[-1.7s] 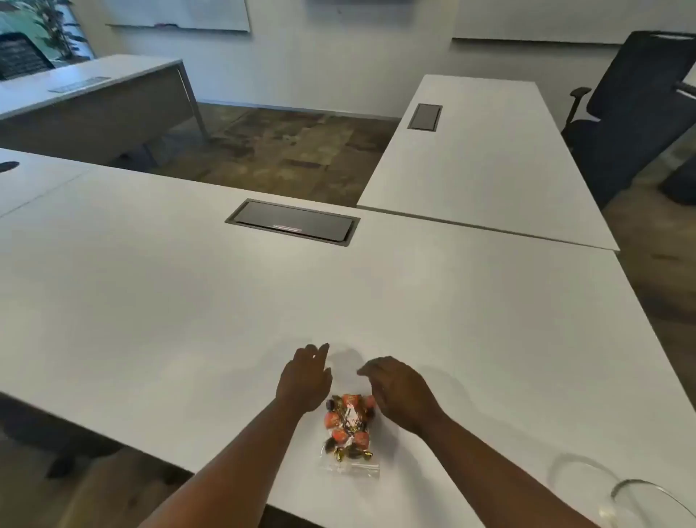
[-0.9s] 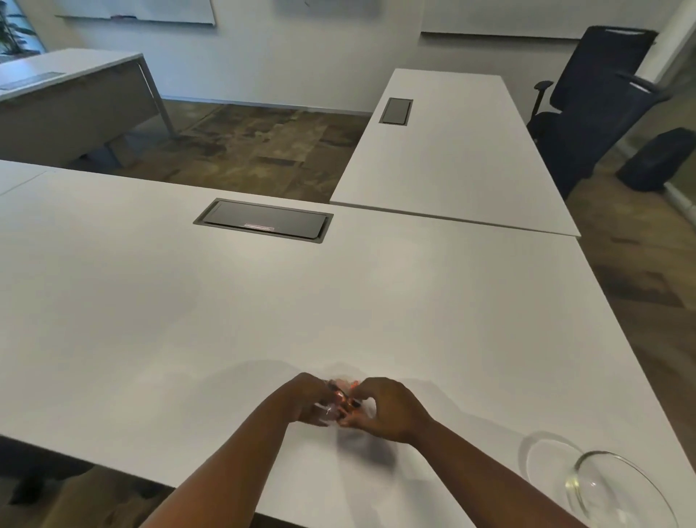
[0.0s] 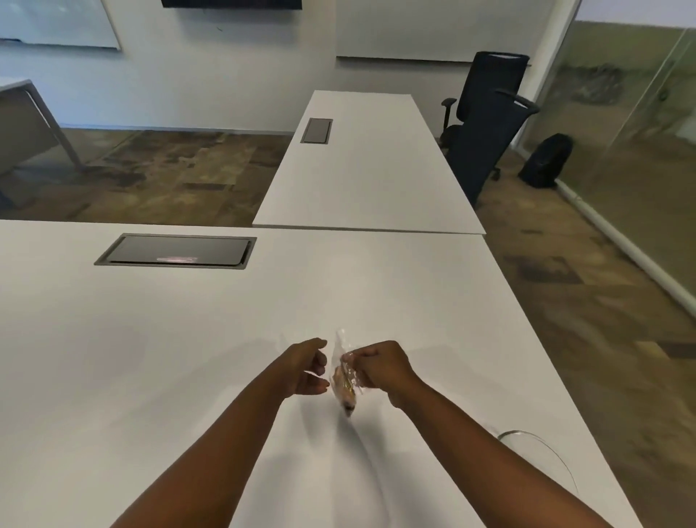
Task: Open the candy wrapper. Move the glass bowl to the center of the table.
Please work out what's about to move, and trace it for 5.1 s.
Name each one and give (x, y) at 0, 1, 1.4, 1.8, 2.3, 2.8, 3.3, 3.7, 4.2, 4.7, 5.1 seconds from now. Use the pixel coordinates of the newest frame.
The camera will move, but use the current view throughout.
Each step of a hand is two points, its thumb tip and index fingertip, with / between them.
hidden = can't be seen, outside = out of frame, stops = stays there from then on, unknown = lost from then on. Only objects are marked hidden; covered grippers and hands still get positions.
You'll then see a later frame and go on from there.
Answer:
clear plastic candy bag: (346, 379) (366, 359) (367, 358) (365, 357) (361, 354) (361, 362) (372, 366) (362, 369) (364, 373) (347, 361) (352, 344)
glass bowl: (536, 465) (536, 465) (536, 465) (536, 465) (536, 465) (536, 465) (536, 465) (536, 465) (525, 468) (415, 400) (397, 393)
orange, black and gold wrapped candies: (346, 390) (366, 374) (369, 372) (367, 374) (363, 371) (359, 377) (370, 378) (359, 382) (362, 386) (345, 373) (350, 355)
left hand: (327, 343)/(326, 365) (365, 328)/(369, 351) (362, 333)/(365, 351) (363, 330)/(363, 348) (360, 330)/(364, 345) (351, 339)/(349, 351) (354, 348)/(350, 356) (350, 349)/(352, 361) (351, 350)/(349, 362) (336, 337)/(335, 352) (337, 321)/(334, 335)
right hand: (346, 360)/(343, 360) (359, 343)/(370, 349) (366, 344)/(362, 345) (365, 342)/(359, 345) (362, 337)/(355, 340) (374, 342)/(370, 343) (390, 348)/(394, 349) (513, 438)/(499, 412) (511, 434)/(504, 434) (441, 391)/(437, 395) (422, 387)/(420, 395)

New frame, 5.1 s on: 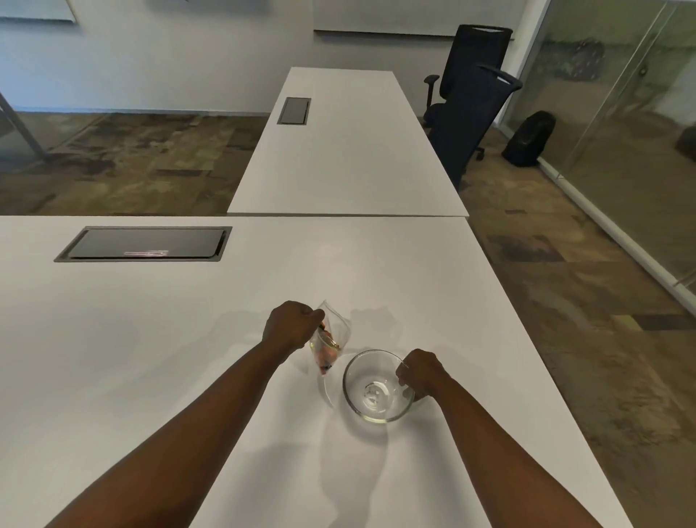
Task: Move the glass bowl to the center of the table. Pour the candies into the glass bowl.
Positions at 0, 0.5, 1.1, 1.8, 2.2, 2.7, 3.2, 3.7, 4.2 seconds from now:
clear plastic candy bag: (328, 340) (374, 325) (391, 352) (384, 362) (381, 363) (378, 363) (377, 359) (372, 356) (352, 325)
orange, black and gold wrapped candies: (327, 351) (377, 333) (398, 351) (385, 369) (381, 369) (381, 380) (378, 386) (373, 399) (373, 399)
left hand: (314, 315)/(310, 330) (353, 296)/(372, 308) (364, 340)/(363, 342) (354, 360)/(353, 358) (354, 361)/(351, 359) (350, 363)/(350, 364) (349, 366)/(350, 365) (349, 369)/(348, 367) (345, 330)/(350, 332)
right hand: (404, 377)/(402, 385) (388, 317)/(371, 323) (395, 360)/(394, 340) (391, 367)/(388, 345) (399, 359)/(394, 344) (393, 352)/(391, 344) (388, 352)/(390, 345) (381, 350)/(384, 341) (378, 319)/(388, 301)

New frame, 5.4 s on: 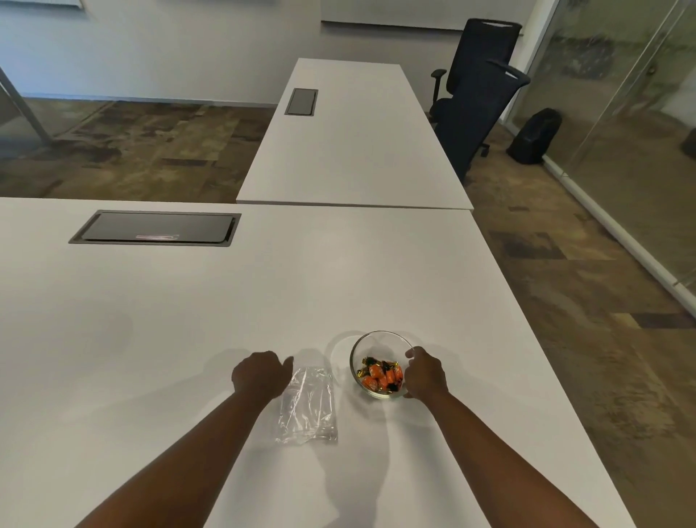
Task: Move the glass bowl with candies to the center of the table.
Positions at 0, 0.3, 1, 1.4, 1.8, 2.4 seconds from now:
glass bowl: (383, 365) (374, 338) (359, 288) (360, 261) stops
orange, black and gold wrapped candies: (381, 377) (372, 349) (357, 297) (357, 268) (361, 267) (363, 269)
left hand: (289, 353)/(272, 372) (319, 316)/(334, 329) (333, 284)/(341, 294) (337, 260)/(343, 270) stops
right hand: (411, 380)/(408, 357) (406, 346)/(398, 333) (388, 286)/(380, 284) (388, 264)/(380, 263) (390, 266)/(381, 261) (391, 272)/(380, 265)

